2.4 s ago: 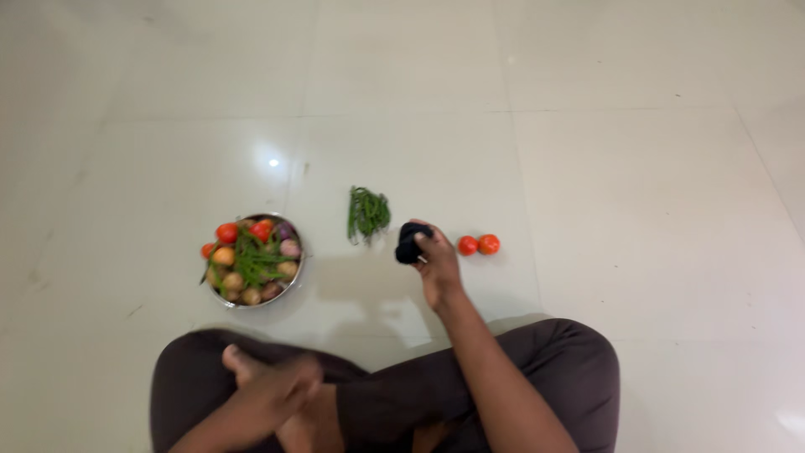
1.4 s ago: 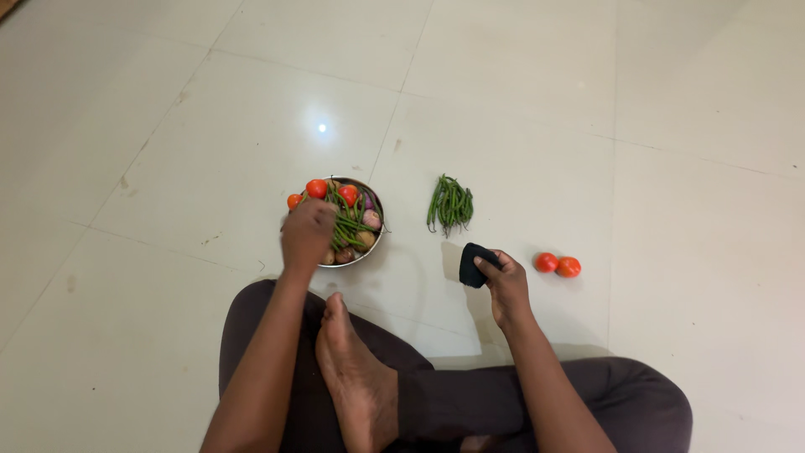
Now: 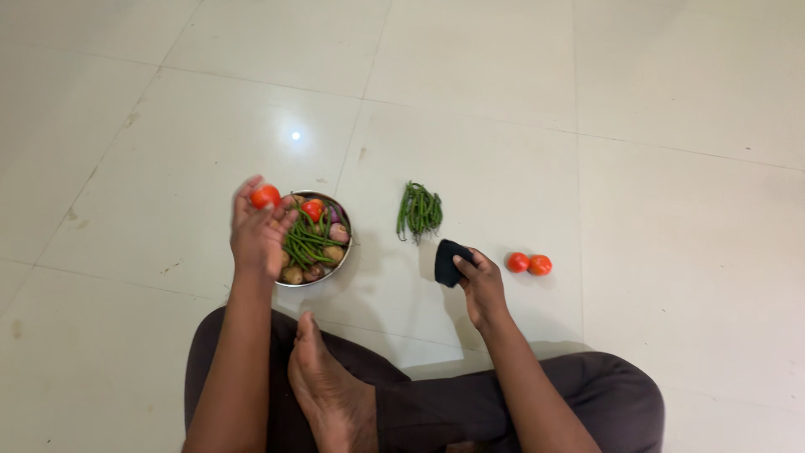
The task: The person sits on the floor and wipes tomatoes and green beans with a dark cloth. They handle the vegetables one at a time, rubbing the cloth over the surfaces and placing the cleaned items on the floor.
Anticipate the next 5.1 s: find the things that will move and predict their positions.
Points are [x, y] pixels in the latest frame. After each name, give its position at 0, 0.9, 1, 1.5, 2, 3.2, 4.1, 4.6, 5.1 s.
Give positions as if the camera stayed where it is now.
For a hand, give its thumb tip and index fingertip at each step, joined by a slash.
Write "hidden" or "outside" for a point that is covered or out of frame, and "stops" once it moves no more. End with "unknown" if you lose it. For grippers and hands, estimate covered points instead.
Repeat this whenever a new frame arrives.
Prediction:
dark cloth: [450, 263] [442, 257] [436, 260] [446, 253] [435, 256] [439, 250] [459, 261] [463, 263] [453, 260]
red tomato: [265, 196] [417, 277] [417, 276] [393, 263] [412, 271] [429, 257] [441, 264] [442, 261] [437, 267]
left hand: [270, 204]/[262, 187] [436, 260]/[433, 276] [434, 254]/[429, 275] [416, 251]/[407, 257] [430, 255]/[429, 266] [432, 264]/[430, 243] [434, 274]/[437, 250] stops

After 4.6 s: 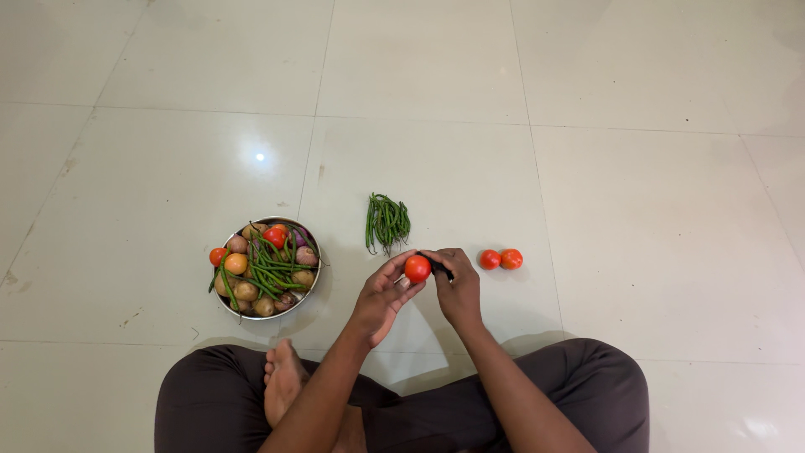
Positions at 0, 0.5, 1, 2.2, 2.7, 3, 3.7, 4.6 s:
dark cloth: [439, 267] [428, 265] [417, 263] [423, 269] [430, 265] [418, 263] [414, 261] [430, 266]
right hand: [437, 268]/[425, 251] [434, 276]/[417, 257] [427, 280]/[412, 264] [427, 275]/[417, 253] [432, 269]/[418, 250] [424, 283]/[409, 265] [431, 278]/[412, 262] [435, 270]/[419, 250]

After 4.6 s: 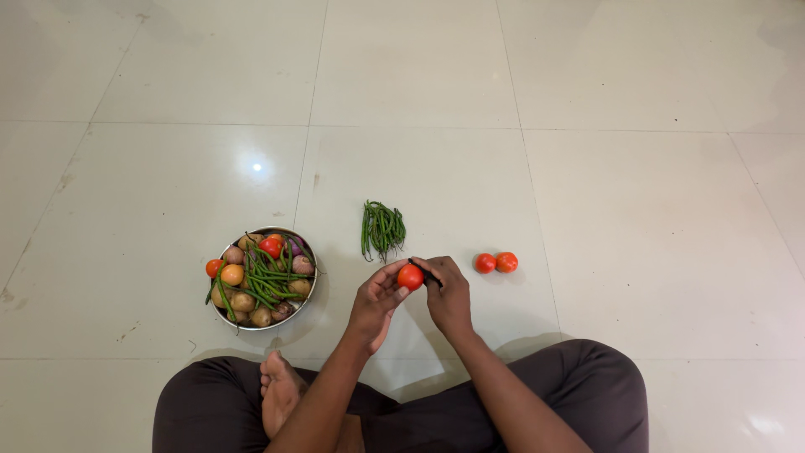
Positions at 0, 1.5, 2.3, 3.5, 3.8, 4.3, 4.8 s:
dark cloth: [426, 273] [416, 285] [412, 292] [410, 263] [416, 273] [410, 279] [403, 285]
red tomato: [410, 277] [395, 269] [393, 267] [402, 277] [400, 270] [395, 272] [385, 287]
left hand: [408, 289]/[406, 263] [407, 282]/[392, 256] [404, 281]/[387, 255] [403, 281]/[400, 266] [403, 282]/[397, 257] [398, 279]/[394, 262] [394, 272]/[397, 282]
right hand: [432, 277]/[415, 258] [424, 288]/[412, 274] [420, 292]/[407, 282] [417, 284]/[407, 265] [424, 280]/[415, 257] [416, 281]/[411, 265] [424, 287]/[430, 261]

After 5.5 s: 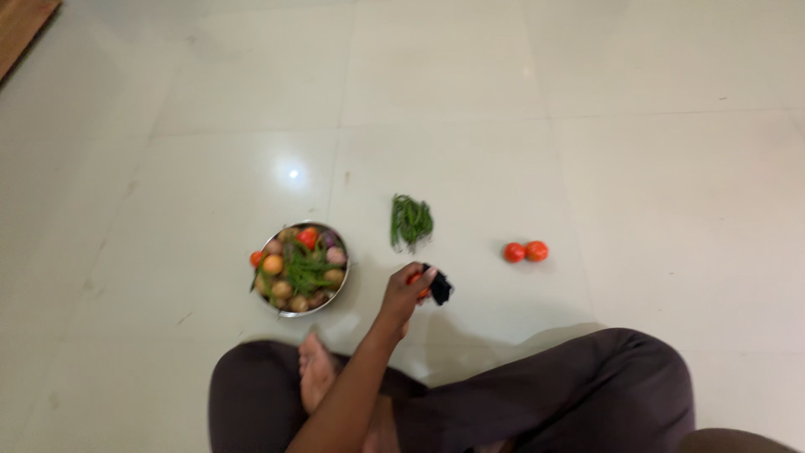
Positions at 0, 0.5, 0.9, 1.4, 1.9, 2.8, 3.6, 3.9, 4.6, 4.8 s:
dark cloth: [439, 286] [429, 276] [435, 284] [444, 270] [438, 264] [436, 254] [444, 258] [431, 256] [441, 257] [444, 258]
red tomato: [419, 284] [409, 277] [412, 278] [413, 272] [410, 270] [425, 259] stops
left hand: [434, 270]/[433, 280] [423, 261]/[423, 271] [437, 270]/[424, 280] [427, 261]/[430, 264] [431, 266]/[425, 265] [426, 265]/[424, 249] [428, 273]/[423, 247] [425, 268]/[422, 247] [426, 268]/[423, 248] [426, 269]/[420, 241]
right hand: [545, 301]/[541, 282] [584, 302]/[586, 280] [441, 285]/[450, 239] [443, 272]/[438, 259] [440, 265]/[437, 245] [443, 265]/[435, 251] [448, 259]/[437, 245] [436, 272]/[421, 257] [441, 264]/[425, 247] [448, 255]/[432, 240]

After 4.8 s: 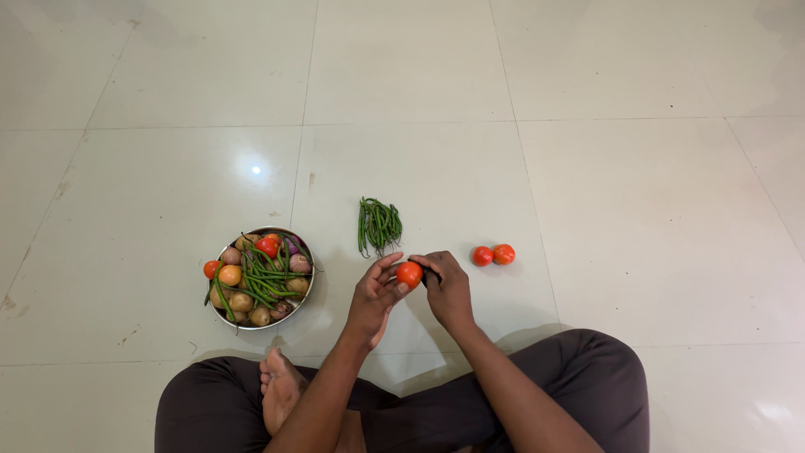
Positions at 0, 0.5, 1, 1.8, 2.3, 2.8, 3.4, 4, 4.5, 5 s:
left hand: [407, 285]/[401, 257] [396, 276]/[391, 262] [401, 280]/[397, 266] [406, 288]/[402, 264] [404, 284]/[405, 265] [408, 282]/[406, 266] [409, 286]/[406, 267] [403, 289]/[397, 269] [399, 282]/[386, 268] [404, 287]/[390, 266]
right hand: [429, 272]/[414, 256] [421, 286]/[409, 265] [415, 289]/[404, 272] [428, 277]/[412, 259] [416, 291]/[401, 274] [428, 279]/[411, 262] [432, 281]/[414, 264] [425, 280]/[408, 263] [419, 283]/[408, 262] [419, 286]/[409, 265]

